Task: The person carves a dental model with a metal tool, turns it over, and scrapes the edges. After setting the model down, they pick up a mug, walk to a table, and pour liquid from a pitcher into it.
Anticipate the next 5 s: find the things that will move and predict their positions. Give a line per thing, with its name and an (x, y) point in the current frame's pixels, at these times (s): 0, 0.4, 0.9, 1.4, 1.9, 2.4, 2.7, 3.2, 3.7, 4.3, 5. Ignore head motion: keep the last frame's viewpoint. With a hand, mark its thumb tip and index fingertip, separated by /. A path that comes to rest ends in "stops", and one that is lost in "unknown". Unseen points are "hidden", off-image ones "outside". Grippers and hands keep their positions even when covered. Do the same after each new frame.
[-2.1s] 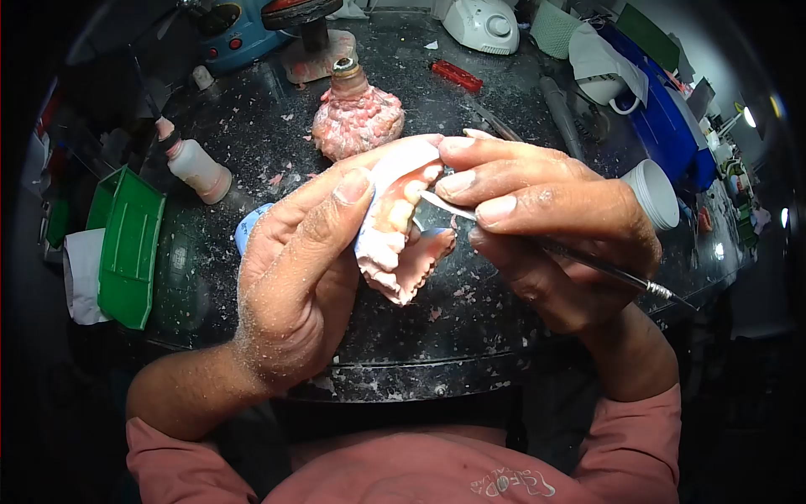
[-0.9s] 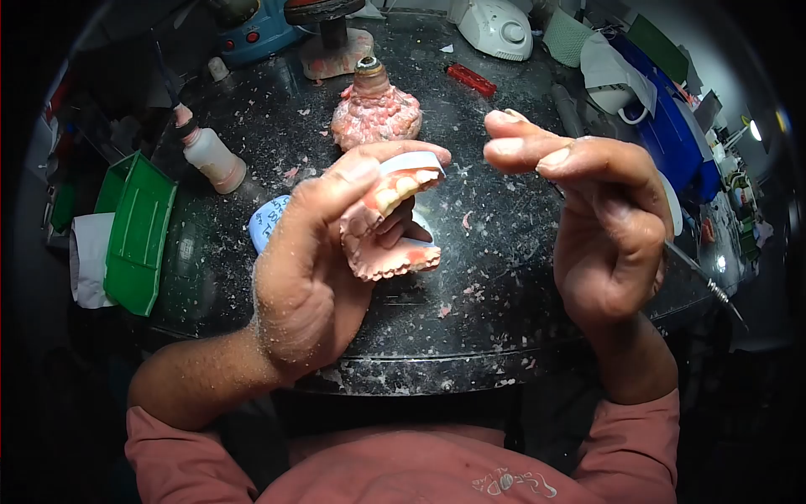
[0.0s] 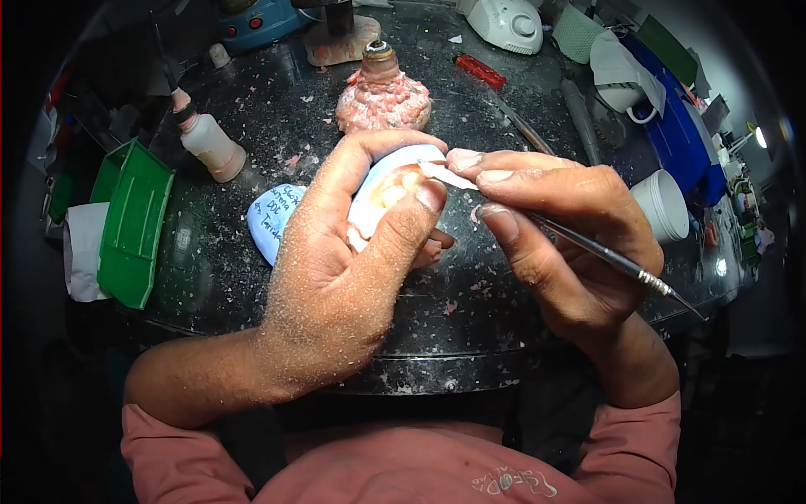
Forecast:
metal wax carving tool: (567, 233) (550, 244) (545, 239) (547, 237) (541, 234) (531, 245) (534, 235) (531, 249) (531, 245) (582, 217) (574, 209)
left hand: (435, 181)/(432, 145) (425, 183)/(425, 151) (429, 196)/(426, 152) (433, 212)/(433, 159) (422, 208)/(430, 148) (406, 206)/(420, 156) (405, 205)/(418, 147) (402, 208)/(419, 154) (412, 205)/(429, 146) (446, 205)/(437, 151) (441, 211)/(436, 154)
right hand: (495, 223)/(498, 183) (478, 221)/(480, 190) (477, 225)/(473, 195) (473, 232)/(465, 200) (472, 234)/(465, 199) (463, 247)/(444, 220) (469, 238)/(460, 205) (467, 248)/(447, 217) (460, 248)/(455, 211) (514, 205)/(509, 176) (490, 211)/(477, 183)

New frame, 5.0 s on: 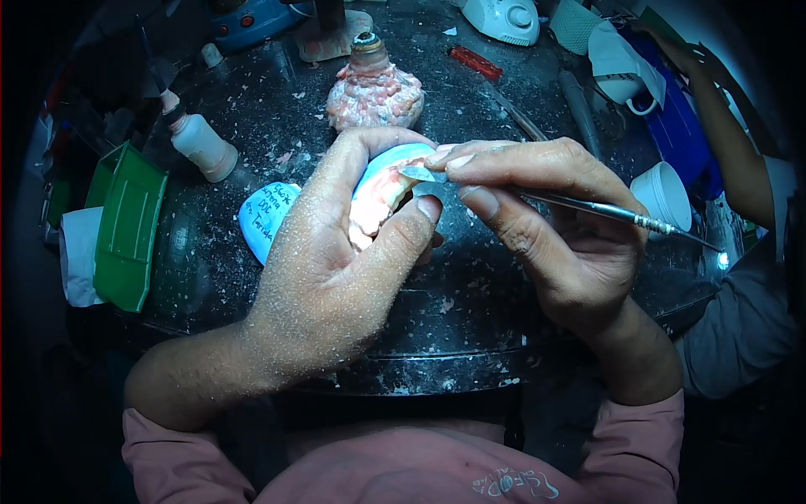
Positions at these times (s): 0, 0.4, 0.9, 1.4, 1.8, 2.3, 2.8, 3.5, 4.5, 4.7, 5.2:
dental arch model with blue base: (383, 197) (401, 205) (382, 186) (385, 200) (386, 195) (372, 172) (410, 178) (393, 263) (387, 249) (383, 245) (383, 244)
metal wax carving tool: (573, 203) (602, 155) (591, 168) (574, 203) (586, 187) (648, 106) (577, 182) (533, 263) (535, 307) (518, 301) (524, 278)
left hand: (433, 207)/(427, 148) (412, 196)/(434, 154) (346, 60)/(406, 167) (356, 100)/(408, 76) (345, 85)/(395, 164) (351, 112)/(427, 134) (363, 125)/(446, 147) (337, 153)/(435, 189) (350, 148)/(447, 159) (356, 146)/(456, 184) (352, 144)/(448, 185)
right hand: (484, 206)/(469, 177) (550, 153)/(526, 119) (536, 173)/(504, 149) (497, 210)/(469, 195) (496, 215)/(475, 206) (616, 107)/(532, 84) (522, 170)/(510, 114) (469, 252)/(493, 218) (457, 254)/(467, 231) (455, 266)/(462, 239) (452, 244)/(468, 221)

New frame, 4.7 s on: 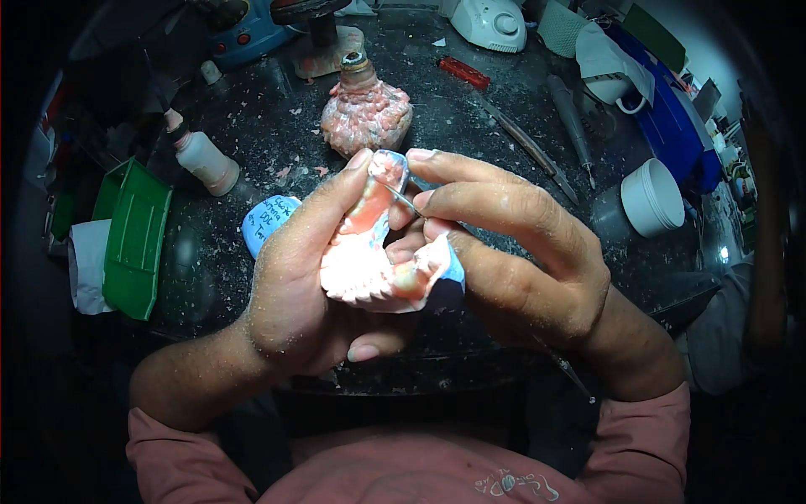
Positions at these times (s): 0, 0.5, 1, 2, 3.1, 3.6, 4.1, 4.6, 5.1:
dental arch model with blue base: (373, 249) (373, 249) (375, 247) (373, 246) (373, 251) (370, 256) (360, 247) (362, 257) (354, 257)
metal wax carving tool: (497, 296) (502, 274) (512, 271) (505, 237) (516, 234) (510, 237) (524, 232) (508, 254) (521, 280)
left hand: (346, 161)/(437, 191) (342, 159)/(430, 192) (348, 155)/(428, 190) (344, 167)/(405, 183) (355, 171)/(418, 190) (354, 168)/(414, 204) (363, 162)/(417, 208) (362, 177)/(415, 210) (370, 188)/(402, 223)
right hand: (438, 266)/(442, 240) (436, 247)/(445, 224) (432, 249)/(459, 217) (449, 239)/(440, 219) (440, 251)/(427, 232) (438, 254)/(425, 226) (444, 256)/(438, 227) (429, 267)/(417, 232) (432, 264)/(425, 246)

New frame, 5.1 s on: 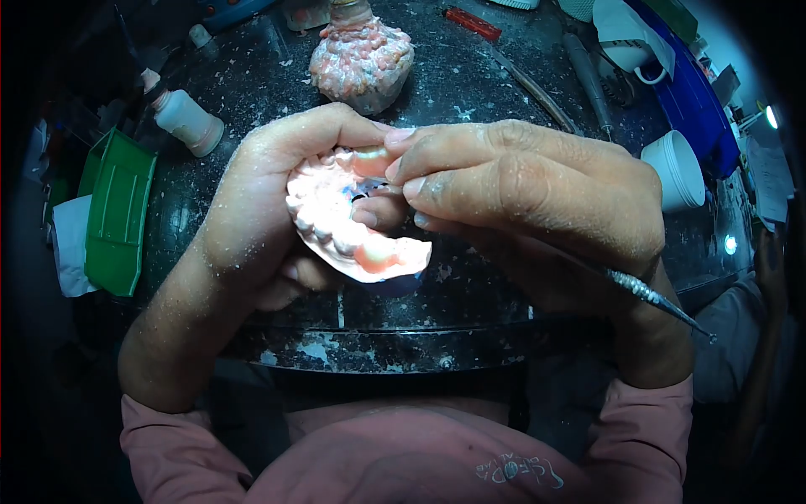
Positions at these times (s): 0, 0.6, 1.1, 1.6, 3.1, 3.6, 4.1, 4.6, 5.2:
dental arch model with blue base: (340, 214) (342, 220) (343, 222) (335, 225) (330, 206) (367, 117) (400, 143) (366, 116) (322, 149)
metal wax carving tool: (548, 247) (544, 242) (548, 260) (554, 265) (575, 187) (532, 35) (558, 32) (509, 32) (588, 19)
left hand: (361, 132)/(399, 173) (358, 149)/(376, 198) (363, 141)/(392, 196) (357, 151)/(375, 193) (359, 112)/(414, 166) (282, 133)/(372, 41) (432, 236)/(383, 40) (447, 187)/(360, 40) (418, 202)/(315, 127)
right hand: (435, 222)/(426, 197) (426, 229)/(417, 204) (437, 227)/(444, 211) (443, 232)/(461, 218) (458, 203)/(434, 178) (473, 92)/(451, 77) (513, 116)/(456, 104) (502, 60)/(435, 51) (587, 46)/(495, 13)

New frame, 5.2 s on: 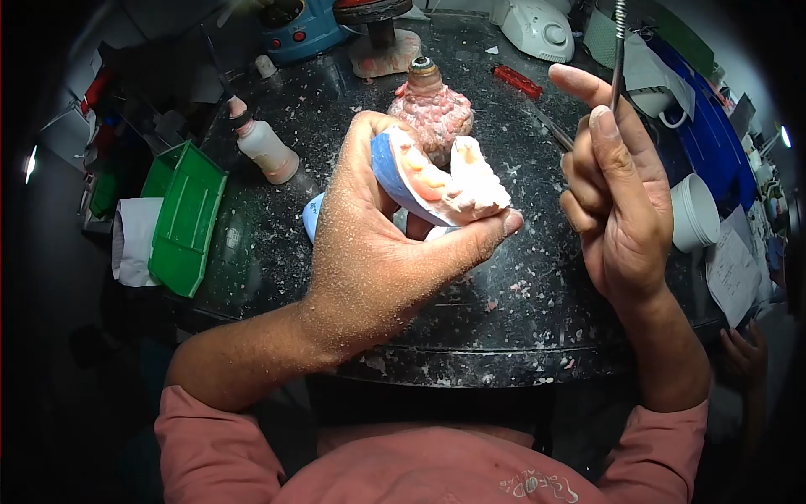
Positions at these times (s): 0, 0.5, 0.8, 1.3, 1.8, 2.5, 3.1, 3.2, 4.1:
dental arch model with blue base: (441, 180) (472, 172) (471, 183) (469, 181) (471, 185) (471, 184) (480, 206) stops
metal wax carving tool: (616, 91) (649, 136) (615, 197) (634, 199) (639, 210) (642, 205) (637, 220) (637, 220) (636, 213)
left hand: (508, 226)/(439, 163) (537, 219)/(469, 150) (526, 249)/(486, 157) (529, 239)/(471, 148) (528, 235)/(468, 148) (544, 241)/(470, 154) (531, 283)/(490, 169) (525, 283)/(487, 169) (533, 292)/(496, 143)
right hand: (616, 112)/(554, 87) (639, 136)/(589, 109) (561, 222)/(567, 181) (591, 213)/(580, 184) (583, 222)/(568, 188) (601, 231)/(584, 180) (599, 250)/(590, 193) (596, 250)/(587, 192) (604, 246)/(576, 191)

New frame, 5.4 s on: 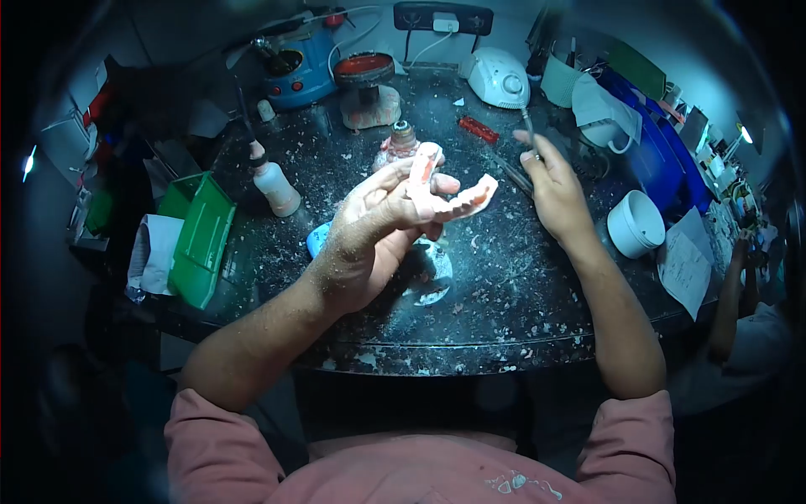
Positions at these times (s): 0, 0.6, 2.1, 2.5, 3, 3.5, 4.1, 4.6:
dental arch model with blue base: (441, 193) (327, 167) (369, 145) (366, 144) (367, 131) (353, 106) (359, 111) (362, 112)
metal wax carving tool: (530, 136) (532, 189) stops
spirit lamp coated in pink wax: (399, 151) (399, 151) (419, 179) (419, 177) (435, 155) (426, 167) (422, 172) (422, 173)
left hand: (425, 202)/(439, 158) (316, 208)/(306, 159) (355, 141)/(363, 139) (351, 141)/(358, 137) (354, 139)/(360, 127) (345, 148)/(334, 102) (347, 157)/(339, 105) (352, 157)/(340, 109)
right hand: (527, 150)/(521, 134) (396, 216)/(426, 126) (414, 219)/(431, 155) (410, 219)/(434, 155) (418, 194)/(453, 135) (412, 210)/(439, 137) (418, 208)/(437, 141) (418, 207)/(437, 139)

